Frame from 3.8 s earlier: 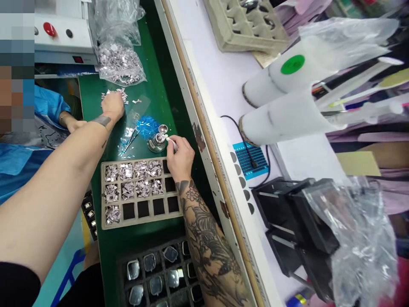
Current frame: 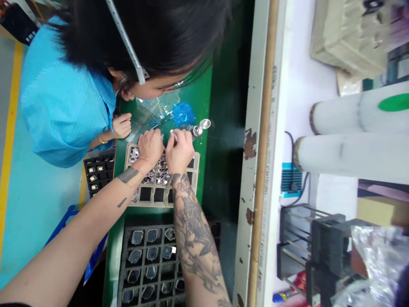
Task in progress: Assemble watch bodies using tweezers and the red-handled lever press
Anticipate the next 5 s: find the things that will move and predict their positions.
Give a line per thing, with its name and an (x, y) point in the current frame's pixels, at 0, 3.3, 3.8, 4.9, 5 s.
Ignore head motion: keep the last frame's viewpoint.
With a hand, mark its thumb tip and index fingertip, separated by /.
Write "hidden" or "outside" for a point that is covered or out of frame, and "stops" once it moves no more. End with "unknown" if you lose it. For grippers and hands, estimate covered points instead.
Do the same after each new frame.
left hand: (159, 136)/(160, 138) outside outside outside outside

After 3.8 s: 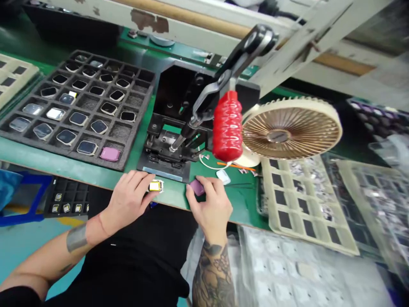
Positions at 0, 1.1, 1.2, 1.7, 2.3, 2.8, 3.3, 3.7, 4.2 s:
black tweezers: (240, 185) (281, 228) (245, 215) (195, 193) (198, 197) (203, 189) (328, 210) (253, 195) (236, 195)
silver watch body with yellow battery: (155, 186) (165, 175) (166, 173) (166, 172) (166, 175) (164, 172) (158, 171) (168, 182) (168, 184)
left hand: (156, 190)/(156, 178) (170, 177)/(167, 173) (171, 178)/(169, 170) (171, 176)/(172, 166) (170, 176)/(172, 165) (166, 173)/(170, 163) (165, 173)/(165, 162) (169, 183)/(170, 178) (172, 185)/(168, 178)
right hand: (191, 184)/(197, 178) (242, 201)/(245, 195) (217, 197)/(224, 194) (182, 184)/(187, 182) (190, 190)/(192, 187) (191, 186)/(193, 183) (276, 192)/(269, 198) (248, 193)/(252, 180) (296, 209)/(294, 199)

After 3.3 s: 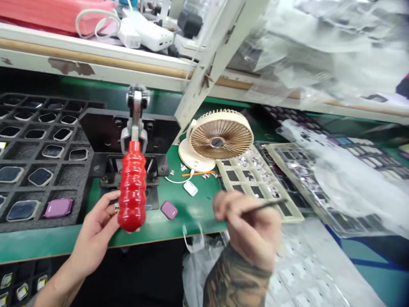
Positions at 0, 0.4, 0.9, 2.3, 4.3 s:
black tweezers: (252, 208) (209, 202) (201, 202) stops
silver watch body with yellow battery: (118, 207) (132, 216) (132, 217) (140, 217) (127, 213)
left hand: (125, 208)/(126, 193) (133, 217)/(135, 209) (135, 218)/(132, 210) (140, 219)/(146, 221) (135, 216)/(128, 195)
right hand: (216, 203)/(215, 208) (206, 202)/(204, 189) (245, 201)/(242, 193) (199, 203)/(198, 198) (254, 243)/(250, 233)

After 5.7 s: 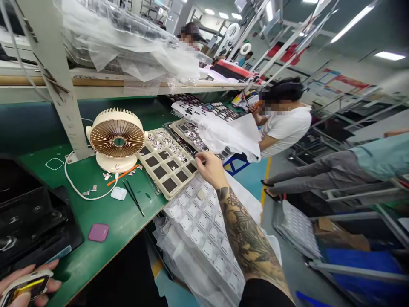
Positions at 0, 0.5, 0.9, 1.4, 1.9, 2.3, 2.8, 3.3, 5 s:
silver watch body with yellow battery: hidden hidden (23, 265) (20, 271) (30, 272) (18, 293) (24, 271) outside (22, 243)
beige watch back cover: (201, 194) (197, 194) (156, 213) outside (6, 281) outside (1, 286) outside (21, 242)
red-handled press lever: (5, 210) (5, 210) (5, 210) (5, 210) (5, 210) (5, 210) outside hidden hidden
right hand: (197, 158)/(195, 158) (198, 196)/(196, 190) unknown

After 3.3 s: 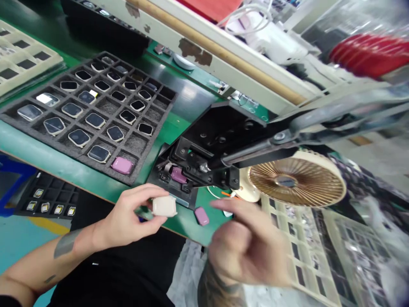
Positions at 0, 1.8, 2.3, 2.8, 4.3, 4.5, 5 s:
black tweezers: (234, 225) (234, 225) (235, 222) (235, 242) (216, 232) (205, 217) (330, 229)
silver watch body with yellow battery: (164, 206) (177, 179) hidden hidden hidden hidden hidden
beige watch back cover: (164, 206) (177, 178) hidden hidden hidden hidden hidden
red-handled press lever: (371, 55) hidden (305, 197) stops
purple watch body: (178, 176) (137, 143) stops
silver watch body with yellow battery: (145, 129) (145, 129) (144, 127) (141, 130) (166, 191) (168, 190) (168, 204)
left hand: (165, 214)/(170, 196) (141, 141)/(140, 141) (154, 132)/(145, 122) (145, 153)/(147, 145) (170, 198)/(173, 180) (170, 196)/(173, 179) (168, 199)/(168, 177)

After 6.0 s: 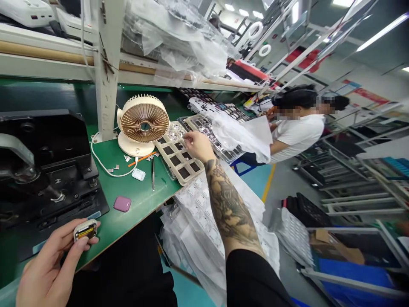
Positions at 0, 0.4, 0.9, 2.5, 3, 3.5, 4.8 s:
silver watch body with yellow battery: (86, 230) (88, 228) (87, 231) hidden hidden (74, 235) (75, 232)
beige watch back cover: hidden hidden hidden hidden (193, 179) (217, 183) (74, 228)
left hand: (86, 236)/(83, 219) (86, 237)/(84, 222) (89, 230)/(94, 222) unknown
right hand: (186, 141)/(181, 139) (170, 135)/(174, 134) (138, 180)/(140, 181) (212, 191)/(208, 188) (190, 179)/(191, 175) (217, 178)/(212, 174) (83, 224)/(73, 229)

